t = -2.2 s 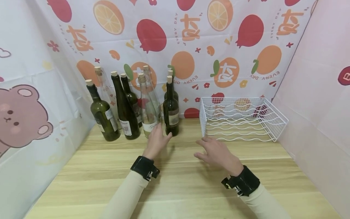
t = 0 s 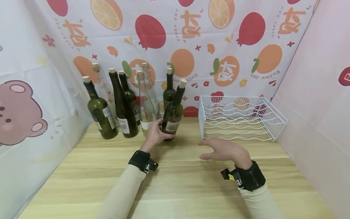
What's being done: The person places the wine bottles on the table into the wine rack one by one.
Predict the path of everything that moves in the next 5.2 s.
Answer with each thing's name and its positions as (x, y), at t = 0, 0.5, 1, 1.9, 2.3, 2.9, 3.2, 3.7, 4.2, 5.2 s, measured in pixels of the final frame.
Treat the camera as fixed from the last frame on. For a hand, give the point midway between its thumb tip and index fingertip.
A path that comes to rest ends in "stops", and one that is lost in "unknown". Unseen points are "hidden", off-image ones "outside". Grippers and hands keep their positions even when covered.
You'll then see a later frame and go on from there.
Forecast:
dark green wine bottle with cork and label: (174, 114) (177, 125) (181, 138) (183, 144) (187, 147) (189, 148) (190, 145) (193, 146) (204, 146) (231, 139)
left hand: (161, 128) (156, 135) (152, 141) (152, 143) (157, 146) (158, 148) (159, 145) (154, 148) (151, 155) (151, 153)
right hand: (190, 151) (200, 146) (207, 148) (200, 152) (199, 156) (202, 154) (207, 151) (212, 151) (223, 151) (250, 149)

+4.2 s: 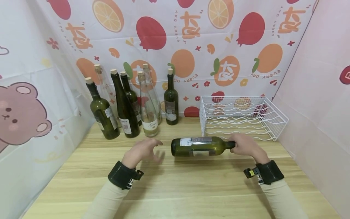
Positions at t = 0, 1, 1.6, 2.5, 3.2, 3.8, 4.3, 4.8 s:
dark green wine bottle with cork and label: (205, 146) (232, 139) (236, 139) (236, 134) (238, 131) (241, 130) (245, 129) (253, 127)
right hand: (224, 150) (250, 148) (253, 149) (249, 148) (249, 148) (252, 148) (254, 149) (260, 147)

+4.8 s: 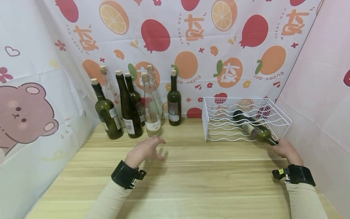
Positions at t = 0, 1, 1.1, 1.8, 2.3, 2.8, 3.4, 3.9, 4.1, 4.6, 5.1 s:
dark green wine bottle with cork and label: (255, 129) (265, 128) stops
right hand: (263, 149) (269, 150) (268, 149) (265, 149) (267, 156) (269, 147) (269, 152) unknown

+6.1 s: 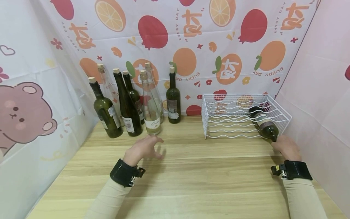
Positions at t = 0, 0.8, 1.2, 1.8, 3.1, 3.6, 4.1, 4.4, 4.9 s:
clear glass wine bottle with white label: (150, 106) (150, 106) (150, 106) (150, 106) (150, 108) (150, 107) (159, 110) (173, 116) (181, 132)
left hand: (153, 151) (154, 151) (153, 151) (150, 145) (143, 125) (144, 123) (148, 128) (150, 132) (151, 141)

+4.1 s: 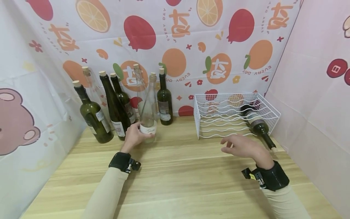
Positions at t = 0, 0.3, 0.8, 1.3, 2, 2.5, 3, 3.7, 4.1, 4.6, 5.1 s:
clear glass wine bottle with white label: (149, 112) (164, 118) (172, 134) (179, 145) (182, 152) (184, 153) (185, 154) (188, 155) (191, 152) (197, 152) (210, 146)
left hand: (139, 131) (141, 136) (142, 145) (144, 151) (147, 156) (151, 157) (153, 157) (158, 158) (159, 154) (154, 156) (153, 156)
right hand: (212, 149) (212, 148) (212, 143) (208, 140) (199, 153) (196, 155) (196, 156) (200, 158) (205, 154) (215, 153) (225, 145)

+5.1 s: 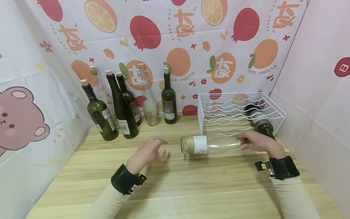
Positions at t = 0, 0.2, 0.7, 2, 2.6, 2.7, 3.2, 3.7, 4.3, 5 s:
clear glass wine bottle with white label: (213, 145) (219, 144) (227, 140) (233, 131) (232, 126) (232, 126) (232, 126) (232, 126) (237, 124) (241, 123)
right hand: (228, 144) (234, 143) (244, 142) (249, 140) (247, 139) (247, 139) (246, 139) (246, 139) (248, 140) (251, 139)

